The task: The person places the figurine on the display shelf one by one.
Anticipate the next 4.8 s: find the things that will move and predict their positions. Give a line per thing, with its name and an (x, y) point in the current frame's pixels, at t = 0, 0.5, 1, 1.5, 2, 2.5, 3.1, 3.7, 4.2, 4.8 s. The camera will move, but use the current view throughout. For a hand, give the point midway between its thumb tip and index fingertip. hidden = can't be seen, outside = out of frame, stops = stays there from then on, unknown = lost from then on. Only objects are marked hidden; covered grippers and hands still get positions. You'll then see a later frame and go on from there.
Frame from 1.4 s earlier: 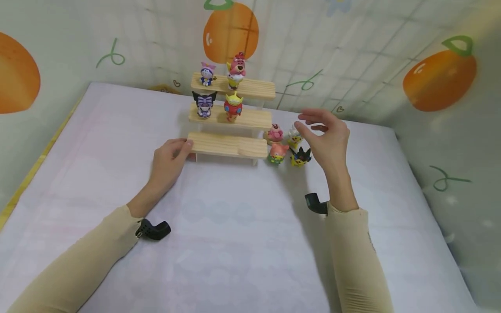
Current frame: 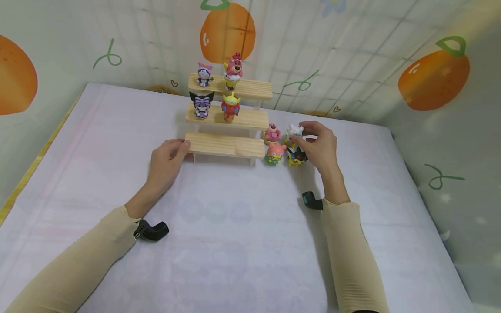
white-hooded Pikachu figurine: (294, 135) (299, 131) (301, 121) (292, 116) (275, 113) (268, 113) (261, 111) stops
right hand: (310, 132) (315, 127) (319, 118) (310, 114) (293, 111) (285, 111) (279, 112) (293, 110) (330, 126) (315, 152)

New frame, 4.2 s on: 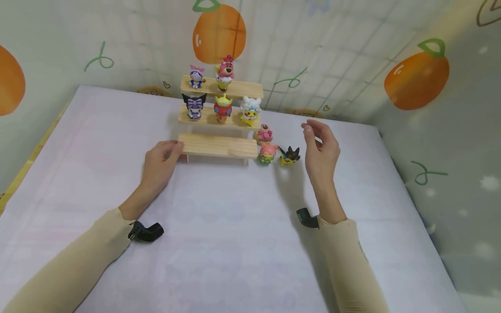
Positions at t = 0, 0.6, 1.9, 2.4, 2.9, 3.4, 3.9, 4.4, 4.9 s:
black-hooded Pikachu figurine: (290, 156) (289, 156) (290, 146) (264, 149) (247, 148) (241, 146) (214, 144) (192, 141) (190, 138)
right hand: (320, 125) (306, 151) (306, 148) (282, 150) (267, 149) (258, 150) (234, 148) (214, 143) (211, 140)

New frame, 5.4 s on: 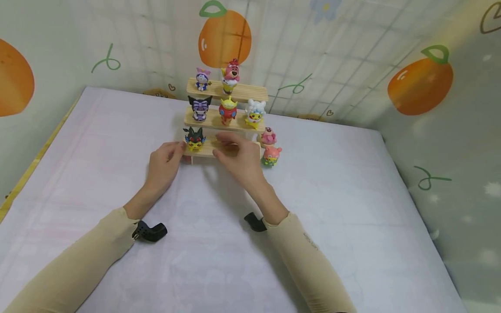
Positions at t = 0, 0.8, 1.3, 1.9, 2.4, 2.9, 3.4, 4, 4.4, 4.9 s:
pink-hooded figurine with green body: (271, 156) (271, 156) (271, 156) (277, 142) (264, 143) (258, 144) (241, 144) (224, 142) stops
right hand: (233, 144) (284, 146) (284, 154) (289, 142) (276, 143) (270, 145) (254, 146) (238, 145) (240, 147) (257, 145)

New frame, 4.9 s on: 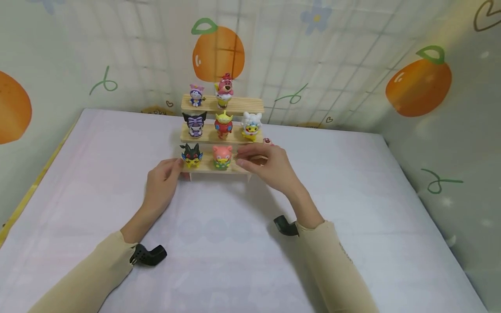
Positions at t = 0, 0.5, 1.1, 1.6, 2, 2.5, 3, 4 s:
small pink bear figurine: (267, 143) (267, 143) (268, 148) (268, 147) (267, 148) (273, 147) (270, 154) (252, 158)
right hand: (255, 156) (289, 140) (284, 149) (278, 144) (279, 146) (285, 144) (282, 152) (264, 159)

